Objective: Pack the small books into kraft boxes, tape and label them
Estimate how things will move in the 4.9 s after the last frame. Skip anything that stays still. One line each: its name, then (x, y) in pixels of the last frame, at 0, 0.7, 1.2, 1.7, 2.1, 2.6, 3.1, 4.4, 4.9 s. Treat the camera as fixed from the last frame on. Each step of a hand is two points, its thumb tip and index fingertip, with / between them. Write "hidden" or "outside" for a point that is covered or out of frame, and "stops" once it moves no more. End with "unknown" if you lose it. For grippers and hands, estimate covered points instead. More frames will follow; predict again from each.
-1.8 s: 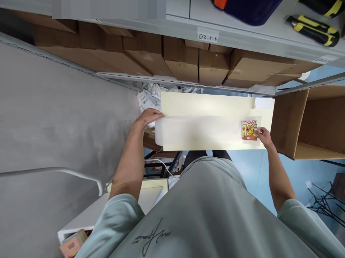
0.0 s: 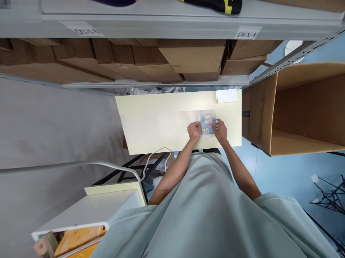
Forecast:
slim yellow and black utility knife: (216, 4) (216, 4) outside (192, 67) (200, 133) (203, 126) (200, 119) (200, 134) (202, 152)
left hand: (200, 124)/(201, 123) (201, 126)/(204, 120) (199, 26)/(208, 1) (194, 78)/(197, 76) (199, 132)/(200, 133) (194, 119)/(195, 123) (193, 110)/(192, 114) stops
right hand: (213, 124)/(216, 119) (210, 128)/(207, 123) (208, 13)/outside (193, 77)/(194, 60) (200, 136)/(204, 126) (202, 127)/(205, 123) (200, 122)/(203, 116) (200, 139)/(201, 132) (203, 156)/(203, 149)

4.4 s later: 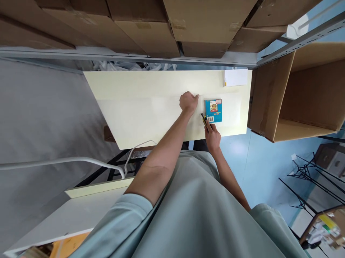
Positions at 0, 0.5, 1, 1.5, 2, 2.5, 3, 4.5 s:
small colorful book: (213, 110) (213, 110) (213, 110) (213, 110) (213, 110) (216, 111) (219, 110) (222, 117)
white foam wrapping sheet: (170, 115) (170, 115) (170, 115) (170, 115) (222, 109) (225, 110) (228, 108) (220, 115)
slim yellow and black utility knife: (206, 123) (209, 141) (242, 63) outside outside stops
left hand: (197, 96)/(195, 98) (199, 94)/(195, 99) (237, 64)/(234, 68) (243, 29)/(240, 11) (207, 117)/(206, 111) (208, 118)/(208, 108) (211, 122)/(212, 110) (216, 116)/(211, 116)
right hand: (206, 128)/(206, 121) (209, 146)/(208, 139) (241, 74)/(250, 65) outside (233, 111)/(236, 111) (233, 110)/(237, 112) (238, 106)/(244, 111) (222, 120)/(221, 114)

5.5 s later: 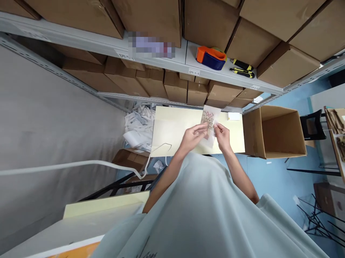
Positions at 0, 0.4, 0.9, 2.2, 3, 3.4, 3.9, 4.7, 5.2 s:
small colorful book: (208, 123) (194, 125) (196, 121) (163, 116) stops
white foam wrapping sheet: (209, 125) (196, 125) (197, 121) (164, 115) stops
left hand: (207, 131)/(207, 125) (189, 125)/(192, 125) (193, 122)/(194, 121) (160, 122)/(159, 117) (149, 134)/(149, 129) (126, 203)/(131, 193) outside outside outside
right hand: (213, 123)/(211, 127) (205, 123)/(202, 124) (202, 124)/(203, 119) (171, 118)/(172, 116) (173, 122)/(174, 121) (151, 169)/(151, 165) outside/(119, 254) outside outside

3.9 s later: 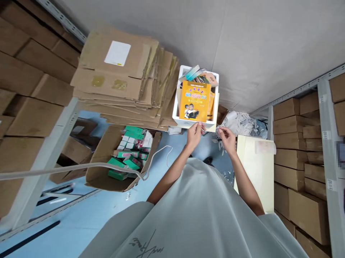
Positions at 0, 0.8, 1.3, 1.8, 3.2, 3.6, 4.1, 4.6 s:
small kraft box: (116, 56) (116, 56) (116, 56) (116, 56) (260, 182) (263, 195) (258, 194) (261, 189)
left hand: (201, 122)/(205, 127) (144, 96)/(147, 96) (125, 99)/(118, 98) (109, 92)/(111, 96) (261, 164)/(262, 158) (271, 181)/(276, 179) (266, 185)/(266, 179) (269, 178)/(270, 178)
right hand: (220, 130)/(218, 129) (175, 98)/(178, 100) (121, 93)/(130, 98) (116, 87)/(128, 94) (279, 220)/(277, 218) (271, 225)/(270, 221) (277, 224)/(271, 220) (271, 214)/(276, 215)

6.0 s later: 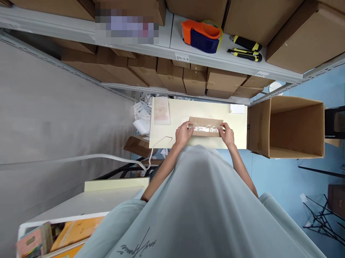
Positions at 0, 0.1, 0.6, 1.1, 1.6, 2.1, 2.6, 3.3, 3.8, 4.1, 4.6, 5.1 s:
small kraft box: (206, 127) (206, 128) (205, 129) (209, 130) (212, 130) (210, 129) (207, 131) (188, 133) stops
orange and blue tape dispenser: (202, 36) (202, 36) (202, 36) (202, 36) (202, 36) (202, 36) (202, 36) (202, 36) (196, 34) (193, 96) (208, 120) (205, 130)
left hand: (193, 127)/(193, 126) (193, 127)/(193, 126) (192, 128)/(192, 127) (196, 129)/(195, 128) (198, 132)/(199, 129) (196, 133)/(197, 130) (196, 132)/(197, 128) (190, 70)/(194, 63) (181, 81)/(183, 73) (189, 111)/(188, 106) (182, 128)/(185, 118) (185, 136)/(190, 126)
right hand: (219, 128)/(219, 126) (219, 128)/(218, 127) (218, 129)/(218, 128) (223, 132)/(221, 129) (225, 133)/(224, 128) (223, 132)/(221, 127) (222, 131)/(221, 127) (203, 52)/(208, 39) (197, 51)/(201, 44) (191, 109)/(193, 101) (196, 133)/(196, 127) (210, 139)/(212, 142)

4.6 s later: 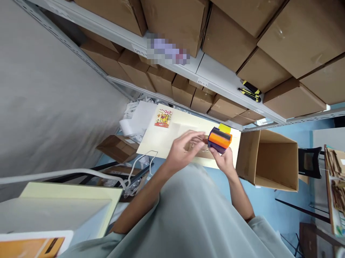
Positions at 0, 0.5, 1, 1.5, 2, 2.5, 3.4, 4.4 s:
small kraft box: (201, 147) (201, 147) (201, 147) (201, 147) (195, 144) (198, 143) (208, 145) (211, 147)
orange and blue tape dispenser: (220, 139) (220, 147) (217, 159) (210, 166) (209, 151) (209, 148) (233, 153) (231, 153)
left hand: (202, 142)/(206, 134) (209, 150)/(214, 142) (204, 162)/(206, 164) (190, 155)/(190, 157) (188, 145)/(186, 147) (191, 144)/(188, 141) (195, 145)/(194, 144) (195, 146)/(192, 144)
right hand: (208, 148)/(206, 143) (218, 156)/(219, 159) (216, 171)/(218, 170) (207, 173)/(214, 172) (205, 156)/(215, 158) (203, 152)/(211, 153) (229, 156)/(238, 160) (226, 155)/(229, 156)

